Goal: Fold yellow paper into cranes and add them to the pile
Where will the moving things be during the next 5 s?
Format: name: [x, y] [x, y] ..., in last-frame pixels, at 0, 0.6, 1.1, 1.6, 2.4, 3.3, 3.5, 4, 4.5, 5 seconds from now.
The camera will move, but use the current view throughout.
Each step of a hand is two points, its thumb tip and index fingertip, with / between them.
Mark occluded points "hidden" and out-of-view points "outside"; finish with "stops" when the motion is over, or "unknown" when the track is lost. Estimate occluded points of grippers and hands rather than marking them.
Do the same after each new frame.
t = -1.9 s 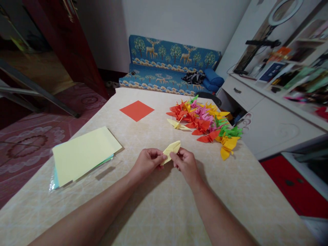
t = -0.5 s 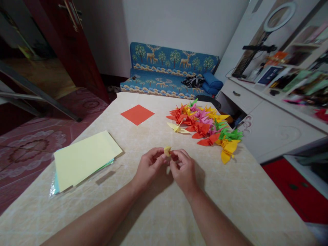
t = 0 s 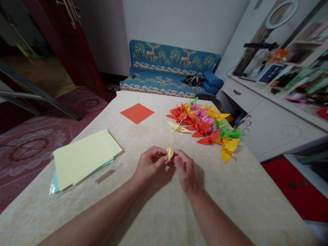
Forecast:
pale yellow paper crane: [170, 154] [172, 158] [171, 158] [171, 159] [163, 158] [164, 154] [165, 154] [167, 153] [167, 156] [170, 151]
left hand: [169, 156]/[169, 155] [169, 160]/[172, 158] [168, 160]/[171, 157] [172, 164]/[174, 158] [168, 155]/[166, 155] [169, 158]/[165, 161] [170, 159]/[165, 154] [168, 155]/[166, 153] [168, 155]/[165, 157] [170, 157]/[163, 147]

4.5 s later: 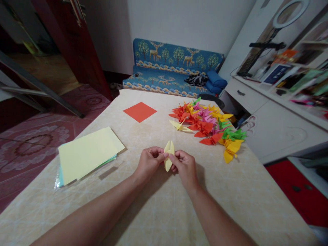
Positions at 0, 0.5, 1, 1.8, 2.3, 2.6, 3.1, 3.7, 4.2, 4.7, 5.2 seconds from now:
pale yellow paper crane: [169, 154] [173, 150] [170, 146] [176, 152] [173, 147] [173, 152] [170, 151] [170, 151] [172, 152] [170, 152] [168, 154]
left hand: [171, 153]/[168, 155] [172, 155]/[165, 145] [164, 149]/[161, 147] [172, 154]/[170, 157] [170, 152]/[168, 156] [169, 154]/[170, 156] [169, 154]/[168, 155] [169, 155]/[168, 154] [172, 158]/[170, 159] [168, 155]/[167, 158] [167, 154]/[166, 157]
right hand: [169, 154]/[172, 160] [175, 151]/[173, 155] [177, 151]/[175, 150] [175, 152]/[177, 156] [175, 151]/[175, 155] [175, 153]/[176, 158] [178, 152]/[176, 149] [178, 156]/[171, 154] [176, 156]/[171, 156] [174, 159]/[166, 157] [174, 160]/[164, 156]

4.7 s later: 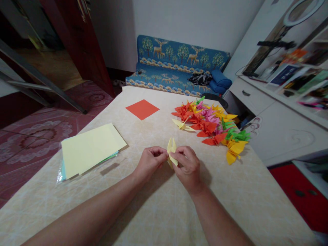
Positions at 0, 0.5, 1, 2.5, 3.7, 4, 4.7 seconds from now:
right hand: [176, 158]/[168, 155] [176, 159]/[166, 155] [178, 154]/[177, 150] [182, 148]/[184, 147] [181, 151]/[179, 150] [181, 150]/[180, 148] [181, 151]/[180, 153]

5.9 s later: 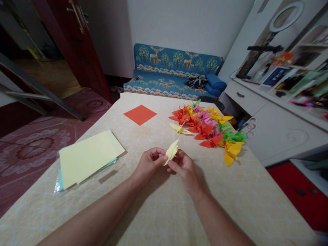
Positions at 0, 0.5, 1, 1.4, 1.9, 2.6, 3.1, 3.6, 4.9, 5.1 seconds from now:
pale yellow paper crane: [171, 152] [170, 152] [171, 156] [171, 158] [170, 158] [171, 156] [171, 157] [170, 156] [181, 132] [181, 132]
left hand: [170, 157]/[166, 158] [166, 154]/[163, 156] [163, 156]/[163, 156] [159, 161]/[165, 159] [160, 159]/[166, 159] [160, 157]/[167, 156] [160, 157]/[166, 157] [161, 157]/[167, 157] [172, 134]/[176, 134] [172, 135]/[175, 132]
right hand: [168, 161]/[170, 153] [175, 157]/[176, 152] [181, 154]/[181, 154] [182, 158]/[178, 156] [182, 160]/[178, 158] [184, 158]/[179, 155] [183, 159]/[178, 156] [183, 159]/[178, 156] [190, 135]/[186, 133] [190, 134]/[187, 132]

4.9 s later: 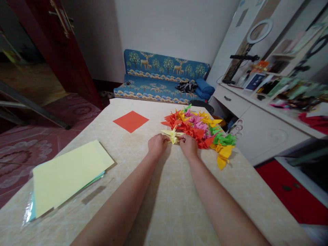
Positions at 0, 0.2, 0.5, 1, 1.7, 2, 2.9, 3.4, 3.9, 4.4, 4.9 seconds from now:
left hand: [165, 140]/[169, 140] [165, 141]/[168, 138] [164, 137]/[165, 134] [168, 136]/[163, 132] [168, 137]/[166, 140] [170, 137]/[167, 137] [172, 140]/[170, 142] [172, 141]/[173, 139] [167, 140]/[168, 138] [168, 140]/[169, 138] [169, 141]/[171, 136]

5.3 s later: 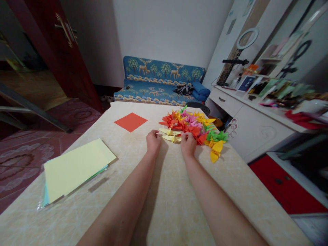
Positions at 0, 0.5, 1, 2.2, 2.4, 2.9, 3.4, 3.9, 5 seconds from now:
pale yellow square paper sheet: [84, 164] [84, 164] [86, 160] [161, 181] [162, 179] [161, 171] [163, 171] [164, 173] [162, 179]
left hand: [159, 136]/[160, 133] [159, 144]/[160, 142] [112, 162]/[108, 145] [158, 209]/[169, 182] [161, 204]/[169, 181] [160, 193]/[167, 185] [158, 181]/[156, 182] [151, 178]/[149, 181] [146, 185]/[142, 185]
right hand: [184, 133]/[183, 135] [176, 143]/[174, 144] [173, 146]/[172, 147] [171, 172]/[165, 172] [172, 174]/[167, 176] [179, 173]/[175, 174] [179, 170]/[181, 174] [179, 172]/[178, 175] [174, 174]/[175, 169]

